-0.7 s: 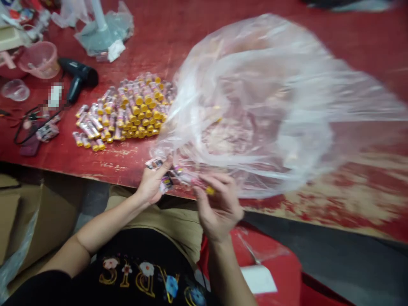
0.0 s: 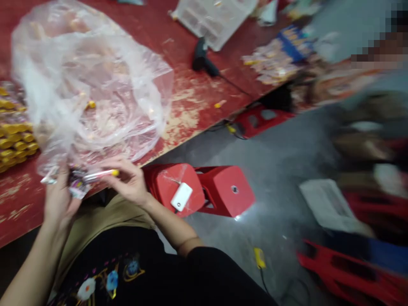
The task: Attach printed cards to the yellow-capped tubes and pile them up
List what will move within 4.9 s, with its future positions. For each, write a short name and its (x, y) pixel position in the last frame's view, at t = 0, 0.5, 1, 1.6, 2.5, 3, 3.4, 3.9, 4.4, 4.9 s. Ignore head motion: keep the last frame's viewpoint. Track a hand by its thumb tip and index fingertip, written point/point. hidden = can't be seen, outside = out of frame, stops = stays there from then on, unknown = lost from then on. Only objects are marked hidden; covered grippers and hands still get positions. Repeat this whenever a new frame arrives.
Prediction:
stack of printed cards: (66, 180) (67, 195) (62, 192) (55, 196) (17, 211) outside (42, 196) (44, 201) (51, 199) (59, 198)
yellow-capped tube: (102, 175) (107, 180) (98, 183) (77, 184) (35, 193) outside hidden hidden hidden hidden
yellow-capped tube: hidden hidden hidden hidden hidden hidden (108, 139) (84, 177) (83, 179) (87, 184)
left hand: (72, 157)/(77, 163) (68, 170)/(75, 179) (74, 179)/(80, 177) (69, 189)/(76, 166) (26, 187)/(33, 187) outside (37, 174)/(42, 174) (45, 178)/(50, 183) (50, 176)/(51, 179) (54, 177)/(57, 177)
right hand: (106, 177)/(104, 172) (111, 184)/(110, 175) (113, 189)/(101, 180) (91, 188)/(87, 170) (78, 191)/(76, 180) (106, 120)/(106, 122) (92, 139)/(100, 142) (61, 180)/(73, 177) (74, 185)/(75, 167) (85, 187)/(81, 177)

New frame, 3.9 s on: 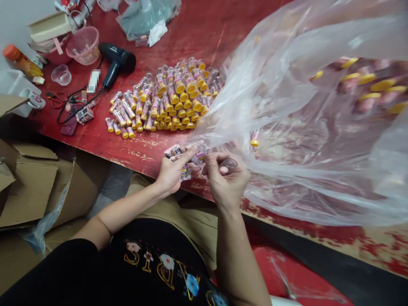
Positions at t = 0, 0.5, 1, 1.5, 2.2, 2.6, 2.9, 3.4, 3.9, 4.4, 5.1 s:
stack of printed cards: (178, 159) (178, 161) (182, 164) (182, 165) (185, 165) (183, 165) (123, 108) (144, 126) (179, 155) (181, 157) (184, 160)
yellow-capped tube: (224, 168) (224, 170) (227, 178) (227, 178) (210, 168) (206, 165) (134, 103) hidden hidden hidden hidden
yellow-capped tube: (255, 138) (255, 138) (255, 138) (255, 138) (255, 138) (255, 138) (255, 138) (241, 151) (224, 166) (226, 165) (227, 172)
left hand: (200, 145)/(190, 150) (195, 144)/(192, 146) (194, 147)/(195, 148) (202, 153)/(201, 156) (218, 168)/(206, 156) (217, 169)/(201, 150) (144, 103)/(132, 98) (148, 111)/(152, 105) (201, 145)/(193, 146) (204, 147)/(192, 137) (201, 143)/(196, 143)
right hand: (205, 155)/(208, 159) (214, 168)/(223, 153) (220, 178)/(229, 168) (221, 179)/(227, 169) (215, 179)/(220, 169) (211, 176)/(215, 168) (222, 182)/(236, 171) (255, 129)/(266, 138) (204, 150)/(205, 158) (206, 154)/(208, 161) (217, 171)/(228, 154)

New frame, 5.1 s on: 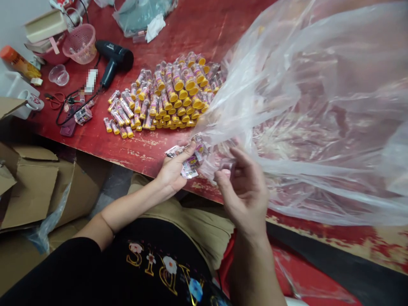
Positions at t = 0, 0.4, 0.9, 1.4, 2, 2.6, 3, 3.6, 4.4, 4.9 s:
stack of printed cards: (182, 160) (186, 165) (185, 165) (185, 165) (183, 163) (185, 166) (184, 170) (183, 169) (185, 167) (190, 172)
yellow-capped tube: (226, 173) (228, 181) (232, 178) (229, 184) (224, 181) (227, 185) (227, 187) (228, 185) (218, 185) (219, 178)
left hand: (200, 142)/(195, 142) (207, 148)/(200, 151) (212, 156)/(200, 145) (208, 156)/(198, 147) (215, 161)/(197, 144) (212, 163)/(199, 146) (205, 160)/(202, 159) (208, 161)/(202, 161) (216, 165)/(204, 165) (225, 180)/(209, 177)
right hand: (216, 171)/(227, 153) (210, 179)/(224, 169) (220, 183)/(235, 172) (223, 191)/(225, 183) (221, 190)/(231, 180) (223, 191)/(233, 185) (221, 192)/(234, 185) (221, 192)/(238, 183) (214, 200)/(222, 179) (213, 198)/(233, 176)

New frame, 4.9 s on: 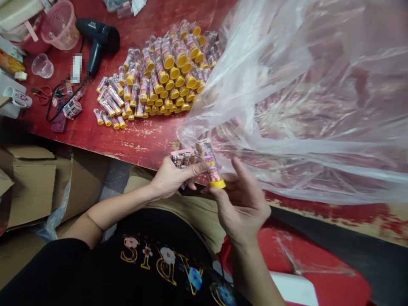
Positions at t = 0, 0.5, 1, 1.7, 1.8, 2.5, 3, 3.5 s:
stack of printed cards: (183, 161) (185, 167) (182, 164) (90, 92) (99, 105) (186, 153) (169, 153) (175, 159)
yellow-capped tube: (212, 166) (211, 167) (205, 162) (104, 97) hidden hidden hidden hidden
yellow-capped tube: hidden hidden hidden hidden hidden (225, 153) (216, 153) (242, 161)
left hand: (219, 167)/(204, 164) (221, 178)/(208, 173) (218, 171)/(203, 171) (106, 82)/(105, 87) (101, 89)/(109, 93) (203, 131)/(206, 135) (193, 138)/(186, 143) (192, 137)/(187, 142)
right hand: (209, 186)/(230, 162) (217, 179)/(223, 169) (212, 174)/(218, 163) (291, 113)/(287, 109) (288, 86)/(284, 90) (202, 148)/(208, 149) (190, 144)/(198, 139) (254, 165)/(246, 145)

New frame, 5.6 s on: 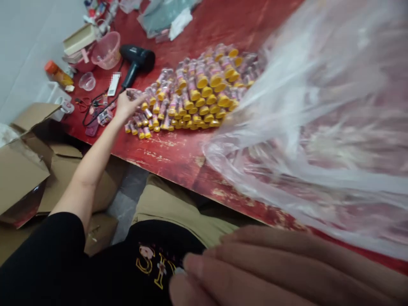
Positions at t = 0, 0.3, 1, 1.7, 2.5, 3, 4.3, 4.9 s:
stack of printed cards: (131, 95) (126, 89) (219, 165) (196, 169) (202, 171) (202, 174) hidden (195, 156)
yellow-capped tube: hidden hidden (336, 170) (255, 184) (238, 176) (238, 179) hidden hidden
left hand: (150, 95)/(140, 92) (146, 72)/(158, 84) (250, 146)/(242, 153) (224, 146)/(216, 154) (232, 162)/(226, 165) (242, 175)/(227, 151) unknown

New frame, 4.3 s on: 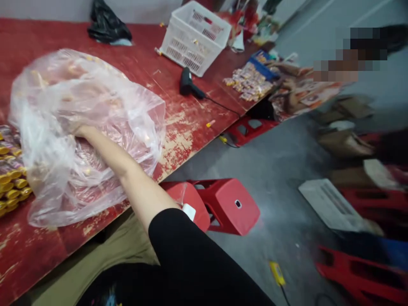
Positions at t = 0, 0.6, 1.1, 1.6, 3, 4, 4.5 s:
stack of printed cards: hidden (35, 253) (61, 242) (36, 267) (31, 277) outside outside
yellow-capped tube: hidden (103, 143) (95, 214) (85, 238) (60, 251) outside hidden

